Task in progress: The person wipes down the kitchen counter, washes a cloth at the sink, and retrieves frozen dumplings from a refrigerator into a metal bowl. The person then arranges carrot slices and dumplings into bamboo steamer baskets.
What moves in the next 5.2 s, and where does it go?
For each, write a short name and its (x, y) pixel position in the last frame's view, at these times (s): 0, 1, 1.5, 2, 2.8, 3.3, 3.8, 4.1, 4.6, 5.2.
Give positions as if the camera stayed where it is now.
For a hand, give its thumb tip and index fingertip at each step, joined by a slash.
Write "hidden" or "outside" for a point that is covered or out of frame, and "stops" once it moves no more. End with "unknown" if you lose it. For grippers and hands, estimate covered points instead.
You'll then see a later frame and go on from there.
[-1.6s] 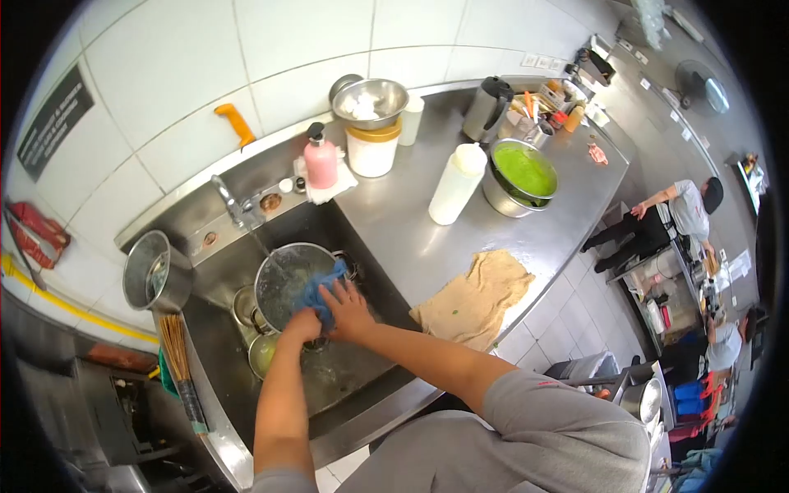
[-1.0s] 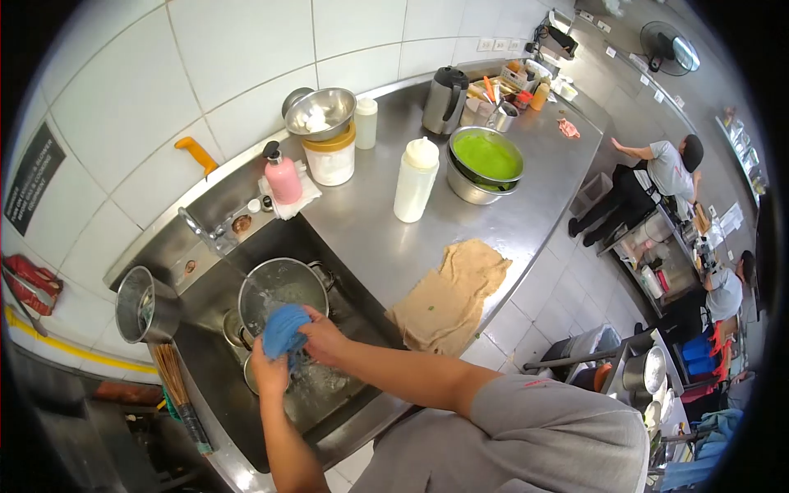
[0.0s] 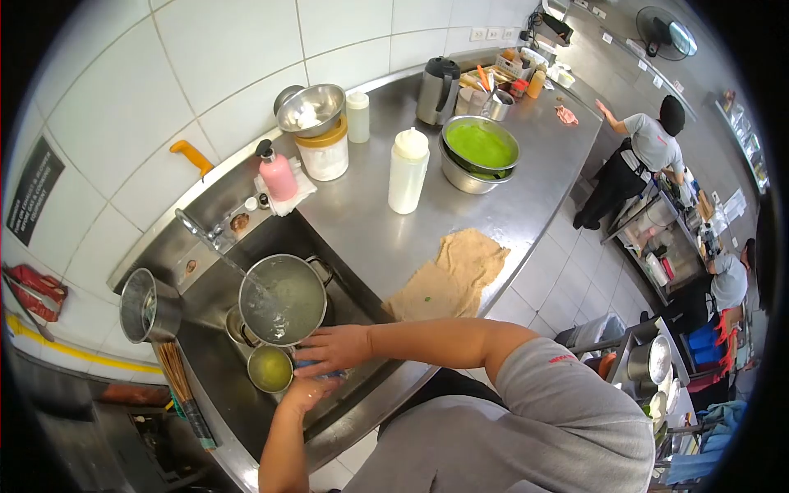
blue cloth: (323, 369) (571, 284) (616, 290) (617, 289) (624, 332) (640, 328) (669, 336) (691, 357) (699, 392) (703, 425)
large white squeeze bottle: (408, 171) (403, 156) (332, 125) hidden hidden hidden hidden hidden hidden hidden
left hand: (335, 376)/(330, 361) (435, 171)/(396, 155) (356, 150)/(347, 139) (556, 65)/(549, 45) (612, 211)/(608, 210) (657, 246)/(655, 247) (677, 291)/(674, 290) (682, 312)/(680, 310) (689, 334)/(687, 335) (700, 392)/(699, 391)
right hand: (326, 363)/(297, 368) (569, 290)/(581, 275) (614, 298)/(627, 288) (613, 281)/(622, 300) (627, 322)/(620, 340) (648, 330)/(635, 340) (675, 337)/(664, 345) (695, 354)/(686, 364) (702, 399)/(696, 401) (704, 420)/(703, 425)

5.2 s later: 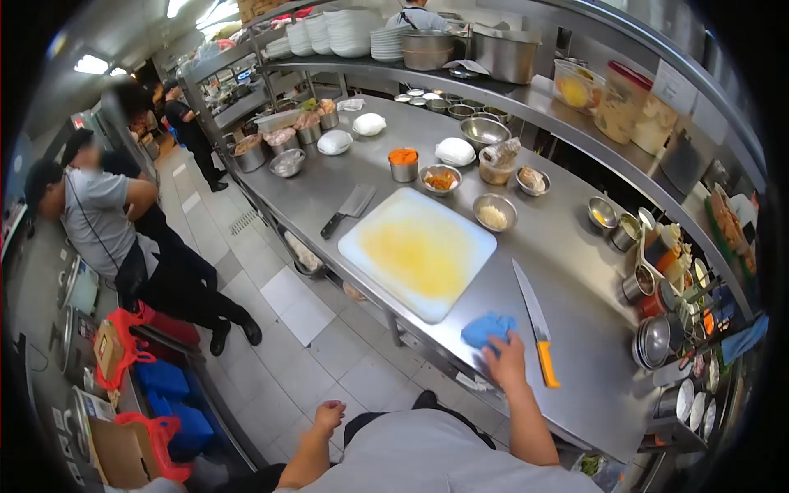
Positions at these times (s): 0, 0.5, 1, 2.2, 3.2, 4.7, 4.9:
blue cloth: (488, 330) (488, 306) (426, 204) (495, 339) (498, 335) (513, 338) (513, 337)
black-handled cleaver: (350, 208) (350, 208) (348, 206) (405, 356) hidden hidden hidden
left hand: (343, 401)/(341, 401) (343, 261)/(337, 248) (331, 225)/(326, 220) (391, 377)/(385, 369) (399, 340)/(397, 343) (518, 26)/(514, 21) (512, 25)/(507, 24)
right hand: (490, 346)/(498, 333) (491, 311)/(502, 305) (425, 208)/(441, 202) (496, 350)/(509, 337) (498, 348)/(512, 334) (510, 348)/(528, 342) (510, 348)/(527, 342)

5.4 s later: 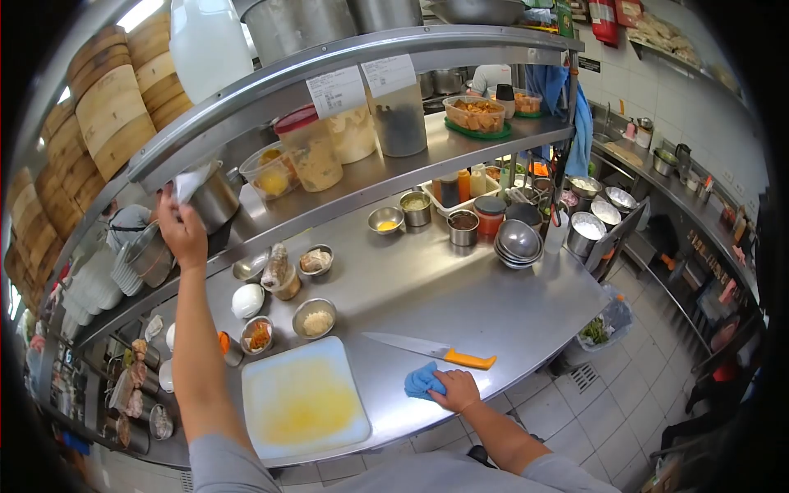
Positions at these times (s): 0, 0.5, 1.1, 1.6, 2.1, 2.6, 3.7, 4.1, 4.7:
blue cloth: (423, 381) (422, 382) (427, 385) (536, 356) (564, 275) (594, 244) (546, 304) (574, 285) (560, 271)
white paper towel: (191, 184) (445, 421) hidden hidden (526, 336) hidden (611, 302) stops
steel mixing bowl: (519, 239) (519, 239) (519, 239) (519, 239) (519, 239) (519, 239) (519, 239) (520, 238) (538, 227)
left hand: (181, 199)/(175, 193) (412, 417)/(422, 413) outside (669, 336)/(668, 330) (582, 286)/(585, 274) (642, 207)/(647, 200) (546, 293)/(540, 291) (512, 237)/(499, 237) (550, 292)/(543, 291)
right hand: (431, 390)/(436, 373) (431, 391)/(434, 373) (433, 394)/(439, 377) (541, 360)/(538, 347) (584, 286)/(570, 282) (622, 254)/(611, 245) (620, 298)/(615, 291) (586, 304)/(575, 280) (566, 283)/(558, 264)

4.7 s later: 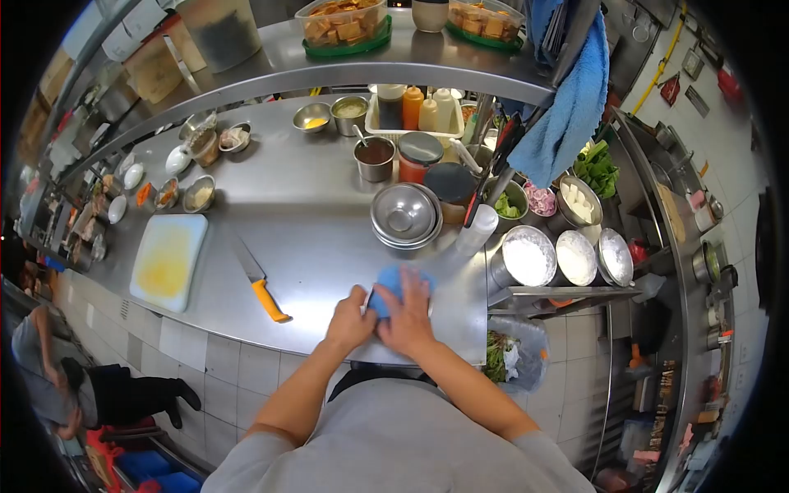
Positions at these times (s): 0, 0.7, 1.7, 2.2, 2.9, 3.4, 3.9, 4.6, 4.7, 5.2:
blue cloth: (397, 288) (452, 323) (455, 318) (454, 318) (453, 321) (454, 321) (455, 318) (452, 321) (453, 321) (448, 335)
steel mixing bowl: (404, 212) (396, 280) (417, 292) hidden hidden hidden hidden hidden hidden hidden
small steel mixing bowl: hidden (405, 213) (388, 274) (403, 280) (403, 280) (410, 278) (429, 249) (425, 238) stops
steel mixing bowl: hidden hidden (396, 205) (393, 200) (221, 274) stops
left hand: (362, 303)/(355, 295) (376, 256)/(363, 249) (362, 258)/(355, 253) (367, 194)/(358, 186) (222, 288)/(226, 292) (390, 284)/(384, 279) (407, 257)/(403, 254) (312, 394)/(307, 394) (299, 422)/(296, 418) (269, 449)/(267, 445)
right hand: (387, 310)/(390, 279) (440, 330)/(449, 321) (444, 325)/(452, 314) (445, 324)/(453, 315) (442, 328)/(450, 319) (444, 326)/(452, 317) (443, 327)/(452, 318) (441, 329)/(449, 318) (440, 329)/(449, 317) (429, 325)/(446, 325)

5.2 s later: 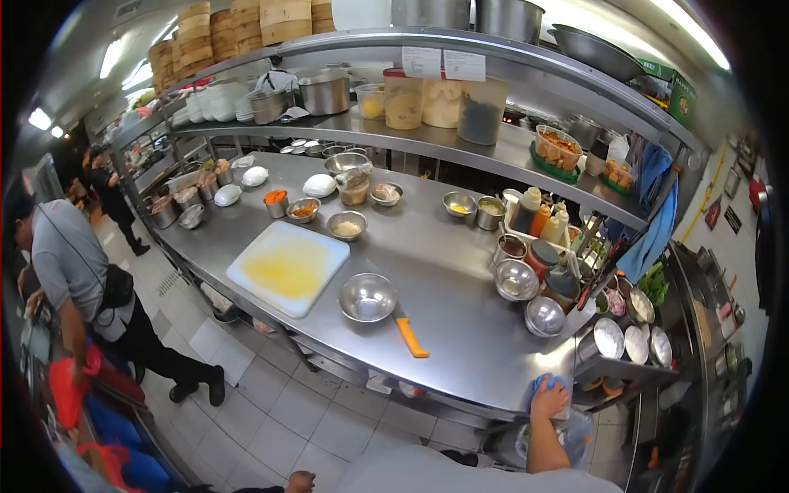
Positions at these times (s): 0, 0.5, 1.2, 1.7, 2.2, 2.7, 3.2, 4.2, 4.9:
blue cloth: (547, 392) (488, 367) (483, 351) (481, 358) stops
small bamboo steamer basket: hidden hidden hidden outside (268, 93) (274, 257) (308, 248) (290, 259) (290, 259)
small bamboo steamer basket: hidden hidden hidden outside (265, 109) (261, 272) (255, 268) (256, 258) (256, 258)
left hand: (317, 480)/(314, 476) (286, 340)/(285, 334) (260, 50)/(258, 25) outside (236, 1)/outside (245, 268)/(251, 237) (241, 275)/(234, 264) (278, 99)/(282, 90) (219, 91)/(219, 90)
right hand: (543, 378)/(552, 380) (456, 364)/(473, 354) (451, 324)/(473, 319) (303, 416)/(316, 429) (319, 355)/(332, 355) (249, 259)/(272, 237) (280, 253)/(290, 245) (304, 298)/(315, 296) (309, 298)/(313, 294)

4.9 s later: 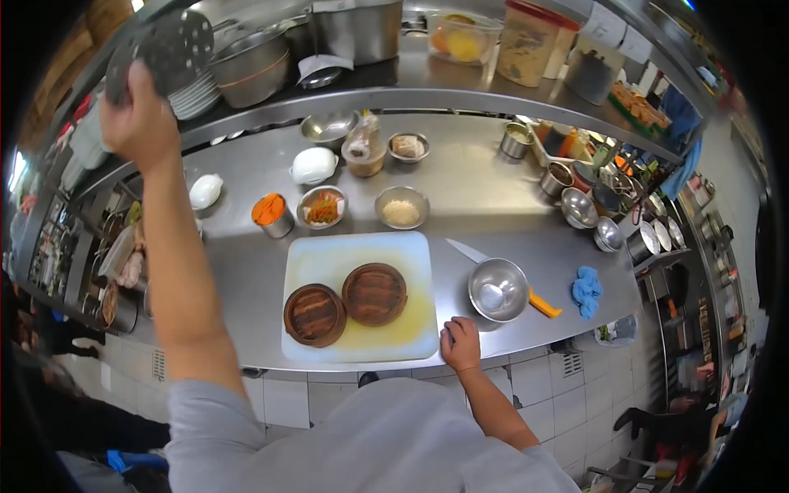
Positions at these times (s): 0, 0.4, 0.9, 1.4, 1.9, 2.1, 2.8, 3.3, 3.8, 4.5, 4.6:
perforated metal steamer disc: (179, 47) (377, 293) stops
perforated metal steamer disc: (133, 68) (353, 279) (320, 317) stops
carrot slices: hidden hidden hidden hidden hidden hidden hidden (256, 192) (324, 225) (366, 287) (366, 286)
left hand: (150, 61)/(144, 64) (346, 274)/(342, 272) (328, 324)/(319, 302) (330, 322)/(331, 284) (329, 334)/(334, 303) (322, 331)/(324, 317) (273, 195)/(266, 182) (258, 191)/(255, 194) (318, 221)/(321, 223) (370, 277)/(371, 274) (370, 281)/(369, 277)

